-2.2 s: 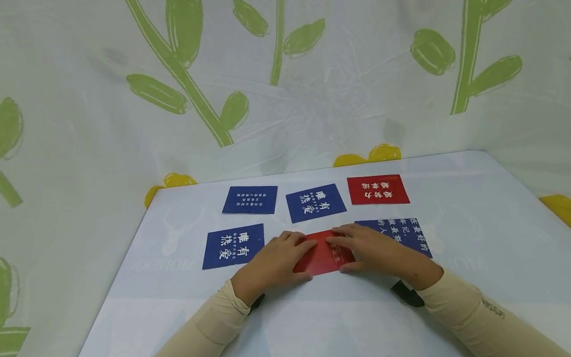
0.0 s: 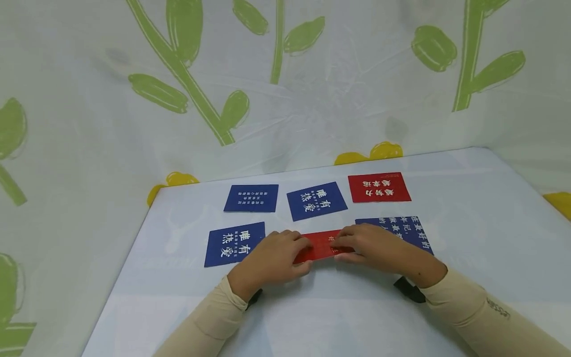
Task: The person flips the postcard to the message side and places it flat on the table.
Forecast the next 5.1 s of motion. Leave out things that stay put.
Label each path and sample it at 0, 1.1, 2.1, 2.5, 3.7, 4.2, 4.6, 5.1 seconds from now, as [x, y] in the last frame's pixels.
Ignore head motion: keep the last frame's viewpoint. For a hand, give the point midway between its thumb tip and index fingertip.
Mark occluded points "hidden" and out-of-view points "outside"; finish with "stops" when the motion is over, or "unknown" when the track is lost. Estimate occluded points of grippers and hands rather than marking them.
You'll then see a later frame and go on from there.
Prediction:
left hand: [310, 255] [307, 250] [309, 240] [306, 232] [301, 227] [301, 232] [303, 235] [304, 238]
right hand: [333, 256] [334, 250] [338, 243] [338, 240] [332, 230] [334, 237] [334, 243] [335, 247]

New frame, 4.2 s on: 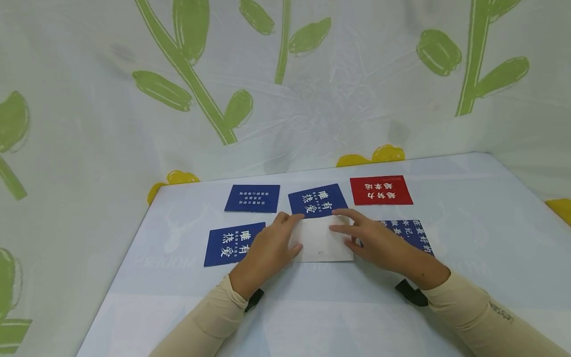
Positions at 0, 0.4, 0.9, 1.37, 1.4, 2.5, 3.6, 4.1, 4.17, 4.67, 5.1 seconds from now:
left hand: [302, 233] [305, 236] [306, 239] [308, 246] [308, 246] [308, 250] stops
right hand: [335, 238] [335, 244] [336, 249] [336, 252] [336, 252] [337, 254] [346, 246] [368, 246] [370, 246] [378, 250] [380, 251]

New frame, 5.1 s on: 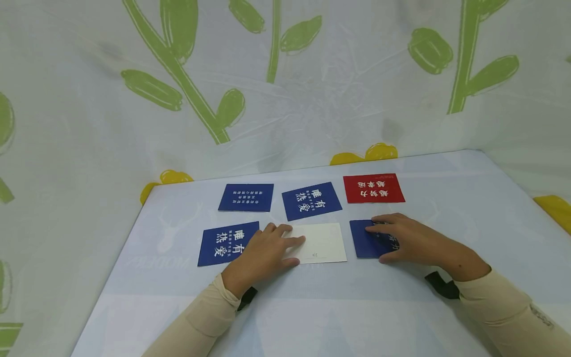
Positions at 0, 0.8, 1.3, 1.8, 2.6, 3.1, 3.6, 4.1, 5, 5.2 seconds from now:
blue postcard with columns of white text: [386, 238] [387, 238] [388, 237] [388, 238] [386, 235] [383, 232] [381, 226] [381, 224] [384, 235] [384, 236]
left hand: [300, 252] [302, 247] [336, 249] [360, 251] [359, 245] [360, 239] [361, 230] [362, 220] [362, 234] [361, 239]
right hand: [372, 249] [372, 248] [375, 248] [376, 248] [378, 247] [386, 242] [392, 232] [393, 222] [388, 227] [387, 231]

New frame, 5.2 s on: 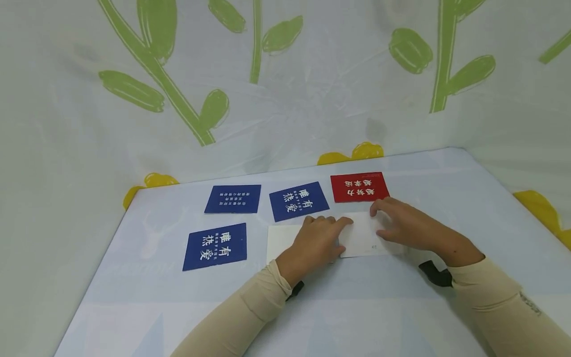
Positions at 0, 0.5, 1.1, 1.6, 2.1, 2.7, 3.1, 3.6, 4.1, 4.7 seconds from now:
left hand: [348, 238] [346, 244] [345, 247] [344, 248] [345, 248] [344, 248] [345, 249] [351, 220] [350, 204] [343, 196]
right hand: [373, 229] [370, 234] [370, 235] [373, 210] [363, 197] [370, 201] [371, 201] [372, 202] [378, 205] [381, 195]

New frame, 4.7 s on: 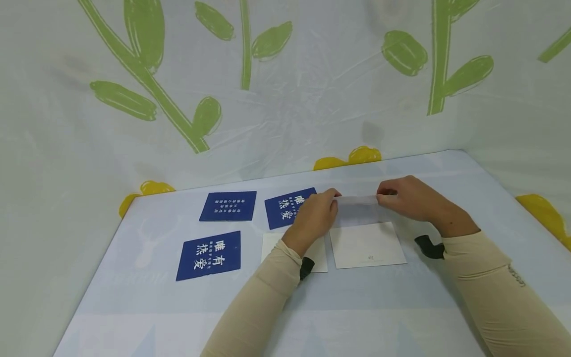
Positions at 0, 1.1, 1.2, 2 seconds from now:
red postcard with bold white text: [359, 200] [358, 192] [358, 192] [356, 187]
left hand: [338, 201] [332, 190] [332, 188] [328, 182]
right hand: [377, 200] [381, 186] [380, 184] [374, 177]

